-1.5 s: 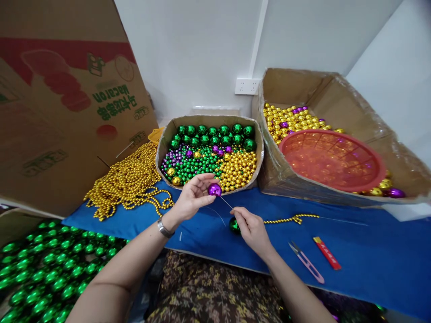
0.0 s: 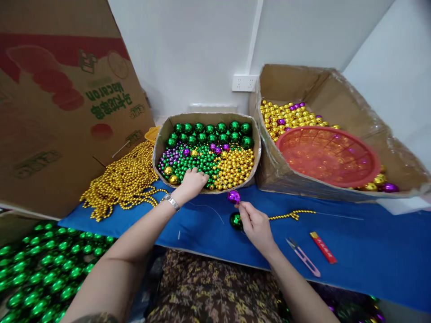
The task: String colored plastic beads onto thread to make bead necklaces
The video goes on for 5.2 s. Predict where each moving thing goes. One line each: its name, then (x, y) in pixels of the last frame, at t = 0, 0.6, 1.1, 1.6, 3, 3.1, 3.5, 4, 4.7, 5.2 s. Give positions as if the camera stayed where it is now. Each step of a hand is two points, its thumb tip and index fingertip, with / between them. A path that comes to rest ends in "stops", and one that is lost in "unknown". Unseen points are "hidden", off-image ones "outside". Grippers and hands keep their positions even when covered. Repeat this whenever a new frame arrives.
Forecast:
large purple bead: (234, 196) (229, 199) (228, 200) (229, 200) (223, 206) (224, 206) (224, 206) (219, 207) (224, 210) (223, 211)
small green bead: hidden (207, 175) (211, 181) (222, 192) (215, 198) (215, 199) (216, 199) (212, 200) (216, 204) (215, 203)
large gold bead: hidden hidden hidden (189, 183) (206, 189) (206, 190) (206, 192) (202, 192) (201, 192) (206, 197)
long needle with thread: (237, 203) (223, 193) (220, 190) (225, 196) (219, 201) (219, 201) (219, 201) (215, 203) (212, 200) (218, 207)
left hand: (203, 180)/(206, 184) (206, 172)/(209, 172) (212, 182)/(210, 178) (189, 185)/(191, 178) (205, 190)/(207, 181) (205, 191)/(207, 182) (206, 193)/(207, 183) (203, 193)/(203, 184) (199, 192)/(200, 184) (205, 197)/(206, 188)
right hand: (241, 207)/(235, 207) (237, 210)/(231, 209) (236, 210)/(230, 209) (237, 210)/(231, 210) (232, 212)/(228, 211) (233, 212)/(229, 211) (233, 213)/(230, 213) (230, 218)/(223, 212) (232, 217)/(230, 213) (230, 217)/(226, 214)

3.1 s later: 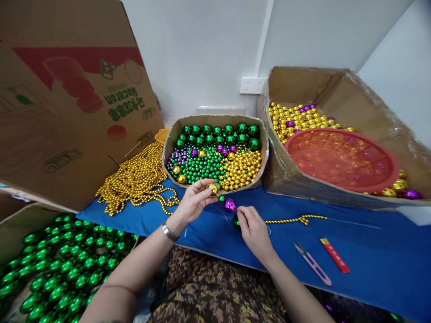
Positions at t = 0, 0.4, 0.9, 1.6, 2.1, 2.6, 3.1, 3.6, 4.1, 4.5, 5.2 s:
large purple bead: (230, 205) (231, 205) (226, 207) (230, 210) (229, 211) (226, 214) (231, 213) (244, 210) (241, 211) (236, 210) (232, 210)
small green bead: (222, 198) (223, 198) (219, 199) (222, 203) (222, 203) (221, 206) (227, 203) (241, 200) (239, 200) (233, 200) (228, 201)
large gold bead: (213, 188) (213, 191) (209, 191) (209, 190) (213, 195) (215, 196) (223, 194) (239, 189) (235, 189) (230, 189) (224, 191)
long needle with thread: (226, 201) (226, 201) (222, 202) (219, 200) (225, 206) (223, 209) (228, 207) (243, 204) (239, 204) (234, 204) (229, 204)
left hand: (213, 189)/(214, 181) (214, 191)/(214, 182) (210, 191)/(210, 183) (207, 191)/(208, 183) (213, 196)/(213, 187) (213, 195)/(214, 188) (210, 182)/(217, 179) (208, 168)/(210, 167) (187, 160)/(188, 159) (178, 158)/(180, 157) (191, 156)/(191, 155)
right hand: (240, 212)/(235, 211) (240, 213)/(236, 213) (237, 218)/(230, 211) (238, 217)/(237, 213) (236, 217)/(232, 214) (233, 220)/(231, 210) (235, 220)/(234, 208) (246, 218)/(246, 206) (244, 219)/(244, 207) (240, 218)/(241, 207) (236, 218)/(236, 207)

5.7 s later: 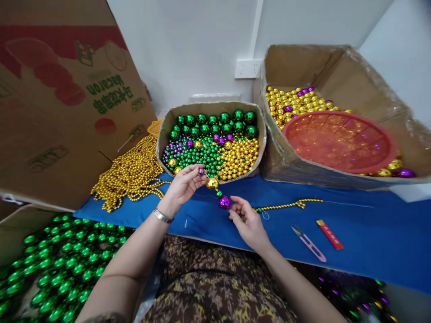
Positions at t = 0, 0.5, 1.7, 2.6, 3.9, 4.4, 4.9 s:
large purple bead: (224, 202) (223, 203) (219, 211) (230, 212) (224, 195) stops
small green bead: (219, 194) (218, 195) (213, 208) hidden hidden hidden hidden
large gold bead: (212, 184) (210, 186) (208, 204) (223, 210) (221, 201) hidden hidden
small purple bead: (201, 171) (201, 173) (203, 200) (217, 209) hidden hidden hidden
long needle with thread: (207, 178) (206, 179) (202, 198) (196, 195) (161, 216) (150, 220) (245, 212)
left hand: (200, 169)/(202, 166) (200, 172)/(200, 169) (199, 194)/(197, 194) (184, 184)/(181, 185) (225, 204)/(225, 197) unknown
right hand: (231, 210)/(230, 198) (231, 212)/(229, 200) (230, 216)/(224, 203) (221, 211)/(219, 198) (190, 221)/(184, 219) (179, 229)/(173, 226) (262, 213)/(246, 210)

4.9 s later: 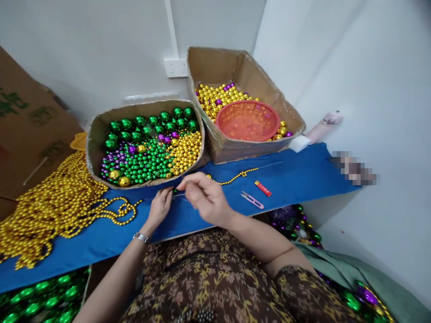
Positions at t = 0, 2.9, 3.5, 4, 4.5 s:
long needle with thread: (176, 191) hidden (290, 181) (213, 192) (202, 171)
left hand: (171, 192)/(174, 188) (173, 208)/(174, 194) (212, 191)/(213, 182) (184, 187)/(187, 186) (196, 123)/(191, 119)

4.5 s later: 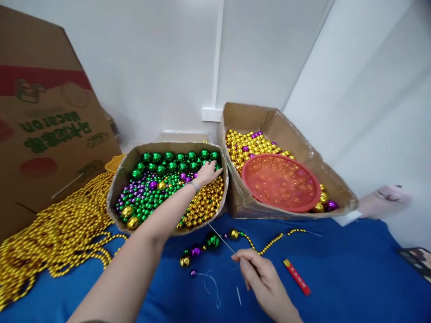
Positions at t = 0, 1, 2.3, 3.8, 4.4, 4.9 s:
large green bead: (217, 168) (164, 235) (153, 262) (154, 268) (169, 272) (172, 276)
long needle with thread: (222, 239) (198, 251) (194, 259) (195, 257) (201, 267) (200, 272)
left hand: (222, 169)/(218, 163) (160, 225)/(167, 212) (161, 255)/(162, 230) (162, 266)/(166, 233) (180, 278)/(181, 243) (185, 284)/(184, 245)
right hand: (241, 259)/(231, 262) (216, 271)/(210, 264) (219, 285)/(212, 276) (220, 277)/(215, 269) (212, 278)/(207, 271) (210, 278)/(204, 278)

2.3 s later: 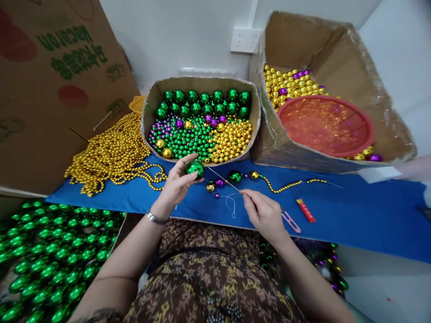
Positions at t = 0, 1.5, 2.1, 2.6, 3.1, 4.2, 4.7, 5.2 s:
large green bead: (195, 170) (197, 172) (209, 177) (212, 181) (217, 181) (227, 182) (223, 185) (226, 189)
small gold bead: hidden hidden hidden hidden hidden (202, 162) (209, 172) (217, 183)
long needle with thread: (224, 179) (224, 179) (227, 187) (227, 190) (226, 191) (213, 171) (213, 177) (234, 193)
left hand: (197, 172)/(195, 155) (198, 179)/(199, 158) (214, 188)/(212, 166) (219, 192)/(216, 168) (219, 190)/(217, 169) (201, 160)/(203, 157) (210, 172)/(210, 167) (218, 180)/(218, 179)
right hand: (246, 197)/(239, 192) (246, 193)/(241, 188) (238, 194)/(232, 190) (235, 194)/(230, 195) (232, 193)/(226, 194) (239, 194)/(234, 193) (237, 196)/(231, 193) (236, 197)/(232, 192)

